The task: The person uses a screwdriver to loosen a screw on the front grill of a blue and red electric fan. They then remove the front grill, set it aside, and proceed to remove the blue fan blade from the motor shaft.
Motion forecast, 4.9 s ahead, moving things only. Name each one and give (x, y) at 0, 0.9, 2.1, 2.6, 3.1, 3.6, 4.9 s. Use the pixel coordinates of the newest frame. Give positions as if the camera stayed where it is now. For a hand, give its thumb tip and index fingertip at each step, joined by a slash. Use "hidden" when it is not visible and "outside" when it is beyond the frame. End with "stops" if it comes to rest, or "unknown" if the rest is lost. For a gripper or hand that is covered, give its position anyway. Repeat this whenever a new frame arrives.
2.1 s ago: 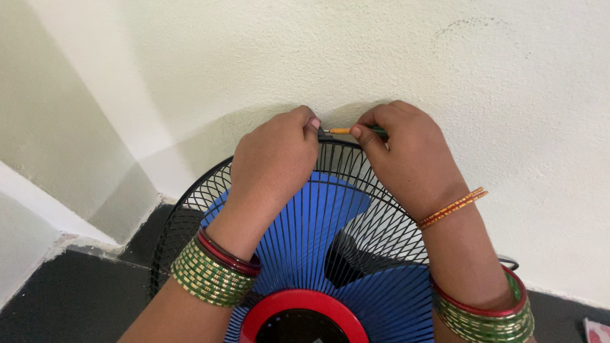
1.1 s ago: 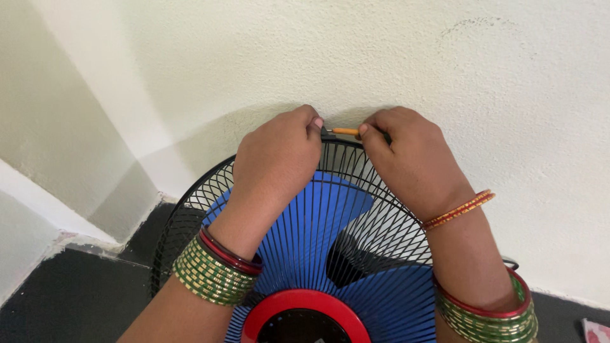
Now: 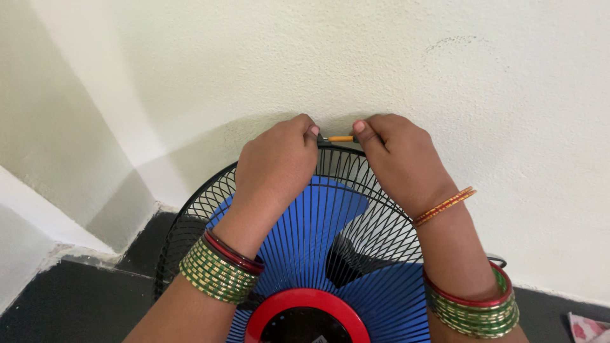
right hand: (356, 123)/(363, 137) (356, 142)/(355, 134) (352, 135)/(353, 134) (357, 127)/(359, 147) (360, 139)/(351, 133) (357, 140)/(349, 132) (364, 137)/(362, 138)

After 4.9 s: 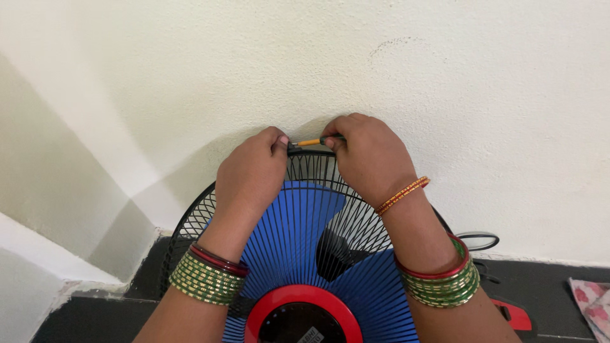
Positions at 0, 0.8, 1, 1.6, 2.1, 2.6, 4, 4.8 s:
right hand: (332, 138)/(331, 139) (327, 143)/(327, 138) (320, 136)/(325, 137) (328, 146)/(323, 140) (320, 139)/(322, 131) (322, 144)/(324, 143) stops

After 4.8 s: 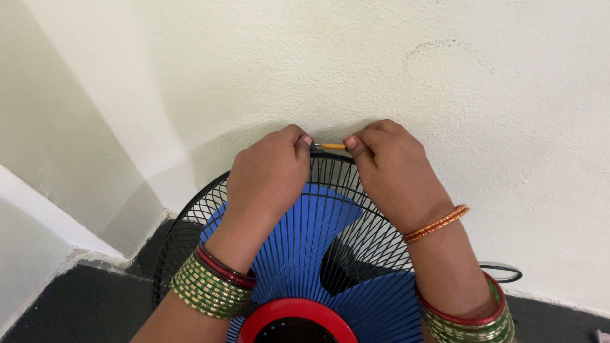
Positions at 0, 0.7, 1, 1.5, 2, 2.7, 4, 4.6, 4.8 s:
screwdriver with green handle and yellow shaft: (344, 147) (345, 149) (346, 148) (346, 144) (348, 129) (356, 140) (353, 151) stops
right hand: (349, 140)/(354, 147) (350, 150)/(354, 151) (350, 149)/(352, 147) (350, 147)/(350, 142) (355, 127)/(363, 137) (350, 146)/(355, 138) (361, 140)/(363, 154) (353, 153)/(356, 143) (353, 155)/(355, 142)

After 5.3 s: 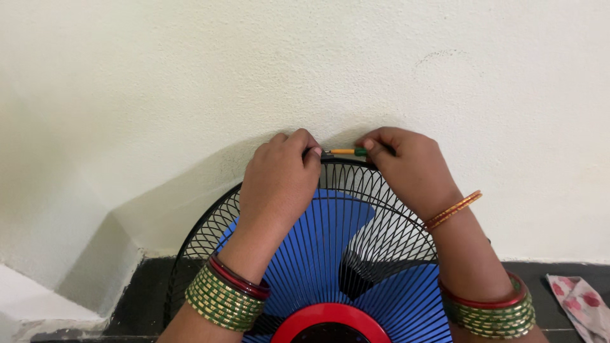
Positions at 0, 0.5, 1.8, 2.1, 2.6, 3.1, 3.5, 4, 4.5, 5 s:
right hand: (367, 143)/(363, 144) (359, 153)/(356, 148) (361, 144)/(360, 147) (358, 152)/(359, 145) (362, 135)/(360, 138) (358, 151)/(362, 150) (358, 155)/(361, 147) (359, 148)/(362, 151) (362, 159)/(361, 153) (361, 155)/(361, 134)

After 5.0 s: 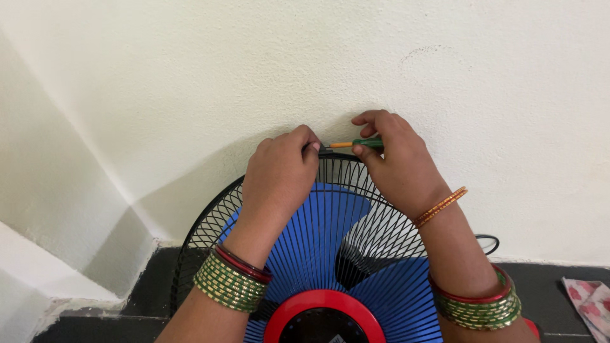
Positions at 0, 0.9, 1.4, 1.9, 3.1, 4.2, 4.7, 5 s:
right hand: (357, 145)/(357, 126) (354, 148)/(357, 145) (353, 149)/(351, 140) (355, 146)/(356, 142) (355, 143)/(357, 140) (365, 145)/(347, 140) (363, 142)/(363, 145) (362, 148)/(362, 146)

